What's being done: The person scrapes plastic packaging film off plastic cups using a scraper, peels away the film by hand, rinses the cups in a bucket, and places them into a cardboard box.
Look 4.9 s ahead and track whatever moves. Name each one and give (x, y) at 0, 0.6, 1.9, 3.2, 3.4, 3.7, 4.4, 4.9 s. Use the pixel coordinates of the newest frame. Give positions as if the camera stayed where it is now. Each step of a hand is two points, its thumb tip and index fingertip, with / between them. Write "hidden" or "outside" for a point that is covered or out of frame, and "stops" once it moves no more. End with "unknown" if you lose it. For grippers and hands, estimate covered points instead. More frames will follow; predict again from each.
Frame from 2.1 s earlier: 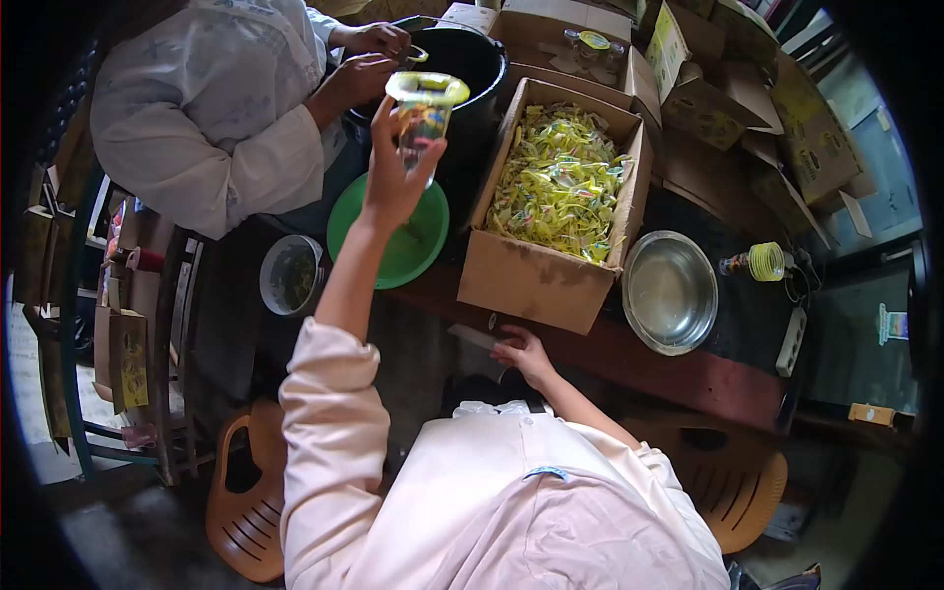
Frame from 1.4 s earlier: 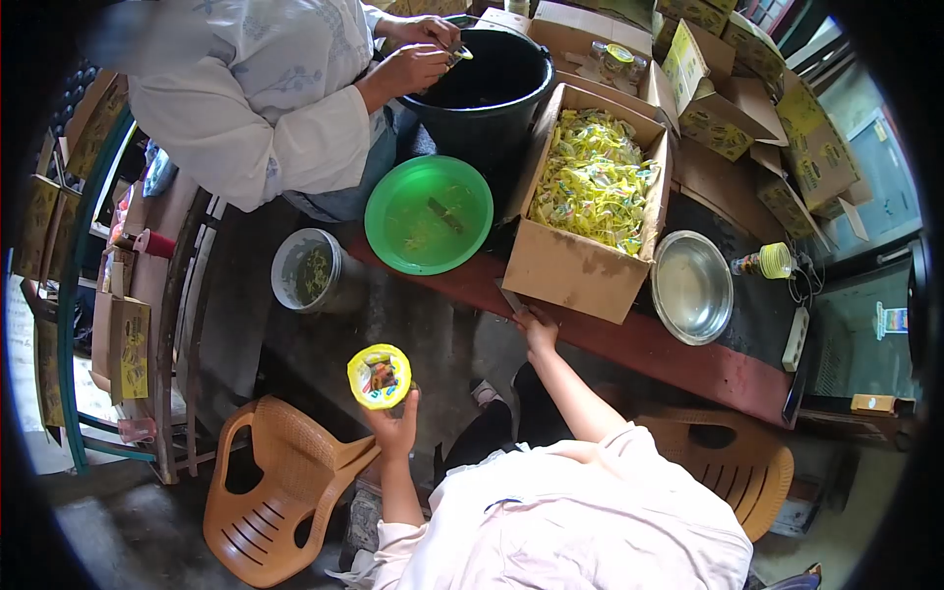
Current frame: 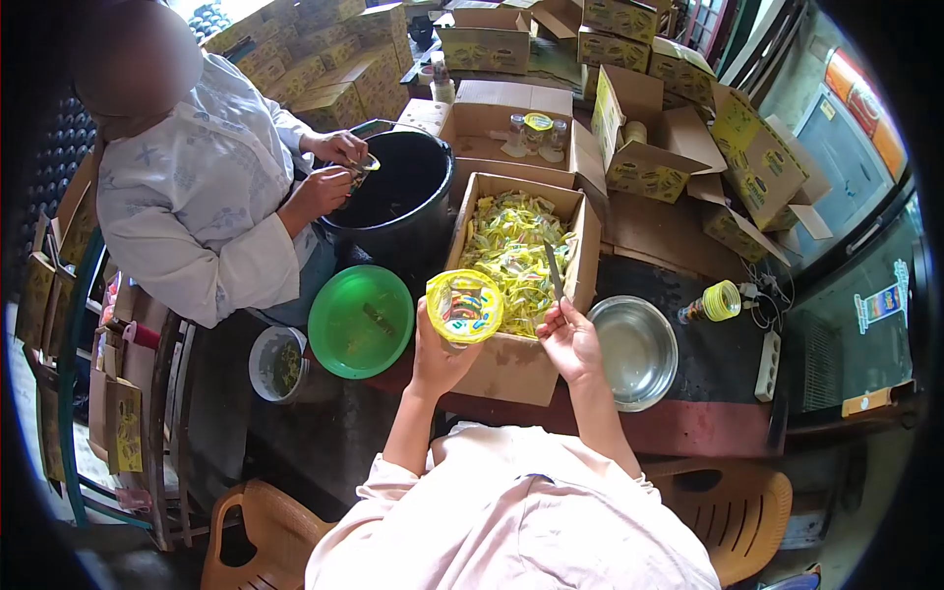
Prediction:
clear plastic cup with yellow rim: (463, 310) (488, 273) (512, 290) (512, 294) (514, 293) (515, 298) stops
flat metal scraper blade: (555, 274) (578, 259) (533, 279) (535, 281) (536, 282) (533, 288) (541, 292) (544, 289)
left hand: (484, 336)/(448, 297) (495, 305)/(476, 257) (510, 316)/(501, 263) (525, 316)/(506, 268) (526, 318)/(507, 264) (529, 330)/(512, 264) (530, 329)/(518, 272) (535, 324)/(515, 260)
right hand: (565, 297)/(564, 298) (573, 289)/(581, 278) (559, 288)/(554, 282) (570, 288)/(562, 284) (569, 288)/(560, 285) (567, 292)/(560, 291) (573, 297)/(566, 295) (578, 294)/(572, 294)

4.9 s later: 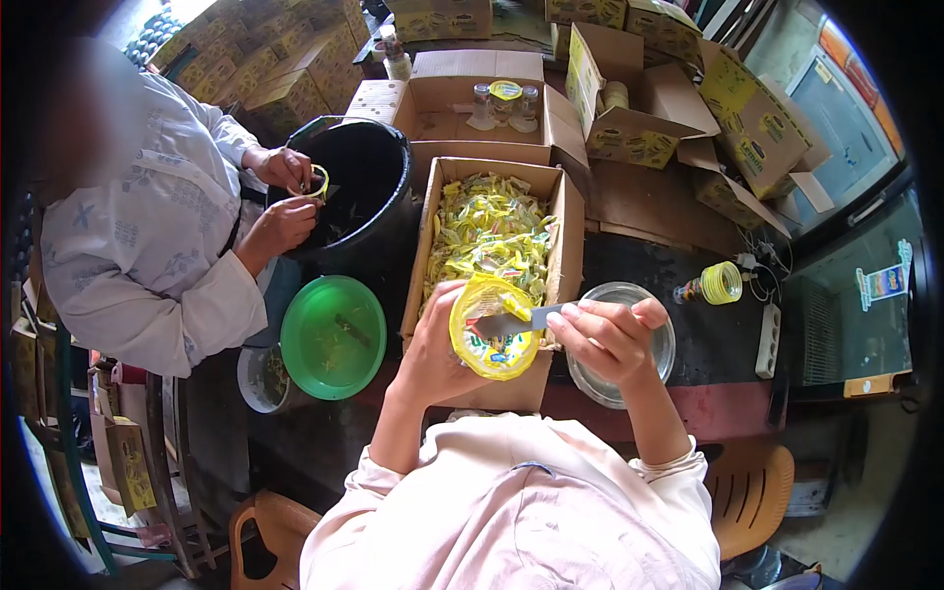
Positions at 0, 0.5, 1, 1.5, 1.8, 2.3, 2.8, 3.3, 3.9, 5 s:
clear plastic cup with yellow rim: (493, 330) (486, 310) (487, 307) (497, 317) (493, 320) (496, 333) (501, 349) (498, 340) (502, 361) (462, 278)
flat metal scraper blade: (519, 322) (507, 307) (513, 303) (520, 310) (521, 310) (528, 314) (534, 328) (537, 313) (529, 329) (526, 287)
left hand: (511, 359)/(480, 291) (514, 332)/(478, 274) (512, 326)/(474, 271) (519, 337)/(485, 286) (516, 338)/(484, 288) (519, 358)/(492, 298) (520, 385)/(519, 328) (510, 380)/(509, 303) (477, 412)/(528, 350) (472, 299)/(484, 251)
right hand: (561, 324)/(553, 328) (549, 318)/(538, 317) (558, 312)/(541, 300) (554, 318)/(543, 309) (561, 321)/(548, 314) (566, 320)/(553, 316) (561, 331)/(549, 329) (571, 317)/(560, 317) (552, 325)/(545, 328) (563, 301)/(553, 290)

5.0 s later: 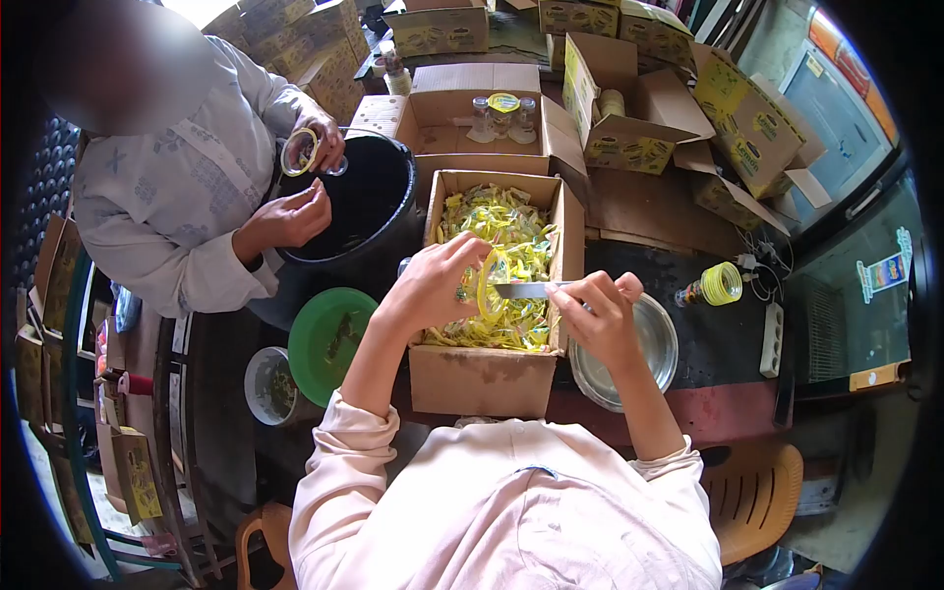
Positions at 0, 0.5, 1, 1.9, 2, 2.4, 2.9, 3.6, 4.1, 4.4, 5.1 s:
clear plastic cup with yellow rim: (465, 283) (461, 274) (470, 280) (501, 327) (502, 329) (508, 329) (508, 313) (513, 323) (516, 328) (503, 335) (470, 369)
flat metal scraper blade: (527, 291) (517, 291) (518, 284) (527, 310) (528, 311) (535, 313) (532, 306) (532, 311) (534, 318) (522, 320) (517, 331)
left hand: (475, 304)/(485, 257) (467, 296)/(482, 254) (482, 307)/(469, 253) (509, 367)/(514, 306) (508, 370)/(516, 310) (526, 372)/(524, 308) (527, 342)/(507, 279) (538, 341)/(511, 283) (538, 351)/(509, 287) (530, 358)/(498, 293) (477, 417)/(494, 348)
right hand: (563, 303)/(553, 292) (544, 301)/(536, 291) (553, 303)/(540, 292) (553, 321)/(538, 312) (553, 320)/(541, 313) (568, 319)/(552, 308) (568, 318)/(553, 304) (566, 319)/(552, 307) (573, 328)/(556, 319) (560, 328)/(549, 324) (538, 344)/(520, 341)

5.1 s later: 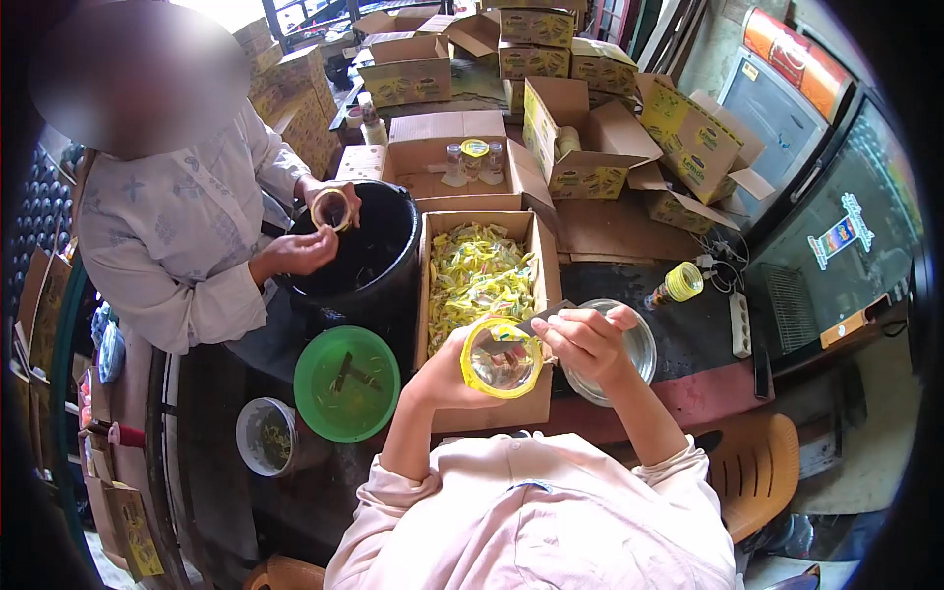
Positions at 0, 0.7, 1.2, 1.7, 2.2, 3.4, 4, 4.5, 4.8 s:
clear plastic cup with yellow rim: (500, 360) (495, 363) (449, 307) (465, 278) (449, 294) (500, 307) (500, 308) (506, 303) (493, 307)
flat metal scraper blade: (533, 324) (520, 314) (528, 323) (534, 327) (533, 345) (512, 311) (513, 310) (517, 312) (513, 320)
left hand: (511, 399)/(517, 340) (488, 405)/(523, 372) (459, 327)/(443, 284) (467, 286)/(495, 270) (472, 294)/(443, 293) (493, 327)/(508, 289) (492, 324)/(504, 285) (497, 324)/(509, 287) (489, 326)/(502, 295)
right hand: (549, 334)/(537, 331) (533, 314)/(533, 317) (552, 327)/(548, 331) (554, 335)/(547, 332) (549, 354)/(535, 329) (517, 324)/(510, 318) (529, 325)/(527, 317) (520, 328)/(509, 321) (539, 332)/(525, 325)

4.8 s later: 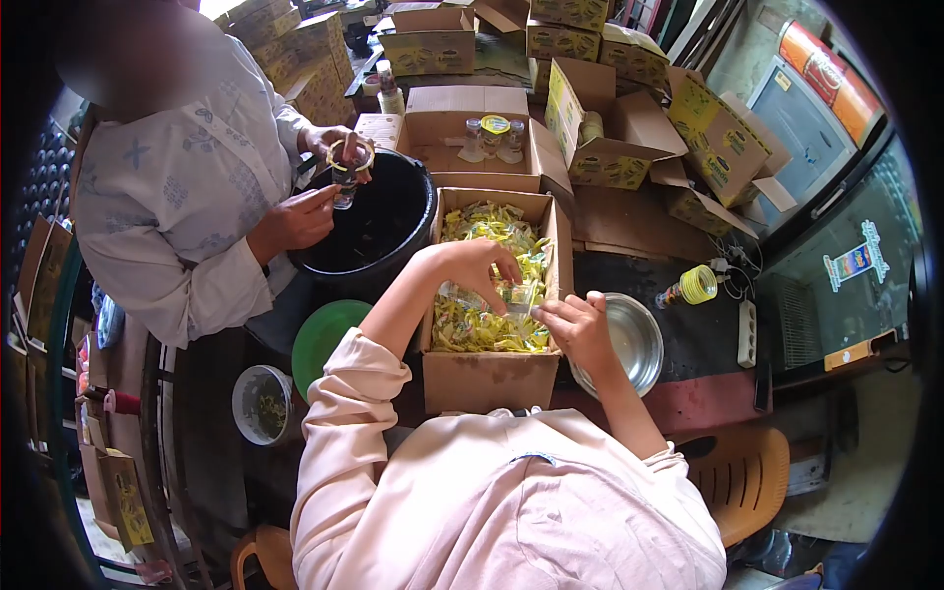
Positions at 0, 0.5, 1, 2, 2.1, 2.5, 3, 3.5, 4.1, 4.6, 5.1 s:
clear plastic cup with yellow rim: (506, 295) (473, 284) (469, 291) (469, 305) (460, 306) (466, 283) (502, 310) (513, 313) (515, 285) (519, 292) (519, 297)
flat metal scraper blade: (525, 310) (535, 306) (535, 321) (568, 363) (566, 358) (570, 370) (582, 338) (585, 315) (574, 284) (561, 273) (559, 285)
left hand: (500, 315)/(516, 282) (473, 304)/(484, 269) (467, 308)/(481, 274) (470, 331)/(463, 284) (467, 326)/(477, 284) (466, 300)/(491, 271) (522, 318)/(489, 281) (544, 323)/(504, 282) (536, 311)/(536, 289) (543, 318)/(523, 278) (549, 327)/(527, 279)
right hand: (551, 325)/(538, 316) (554, 319)/(550, 315) (555, 334)/(549, 327) (570, 375)/(573, 363) (565, 370)/(570, 358) (565, 385)/(570, 372) (584, 350)/(587, 343) (582, 318)/(590, 314) (572, 293)/(584, 290) (571, 292)/(582, 292) (566, 301)/(579, 301)

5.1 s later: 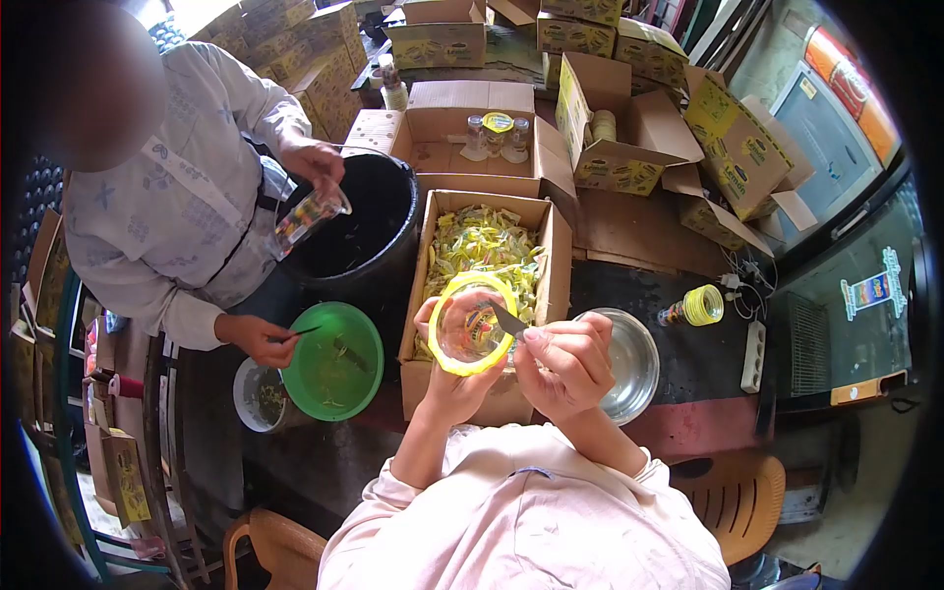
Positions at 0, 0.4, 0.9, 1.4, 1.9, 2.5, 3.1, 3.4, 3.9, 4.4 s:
clear plastic cup with yellow rim: (475, 324) (479, 324) (475, 308) (484, 311) (491, 324) (493, 346) (487, 340) stops
flat metal scraper blade: (509, 320) (508, 312) (526, 293) (529, 283) (534, 293) (531, 314) (524, 312) stops
left hand: (506, 358)/(485, 305) (512, 358)/(480, 298) (508, 350)/(481, 283) (507, 349)/(495, 290) (508, 366)/(486, 291) (508, 389)/(505, 324) (518, 374)/(488, 309) (512, 375)/(496, 316) (510, 378)/(496, 316) (517, 381)/(489, 304)
right hand: (519, 336)/(527, 341) (518, 326)/(528, 330) (517, 299)/(526, 296) (522, 294)/(531, 290) (531, 305)/(539, 304) (532, 328)/(539, 323) (526, 331)/(533, 329) stops

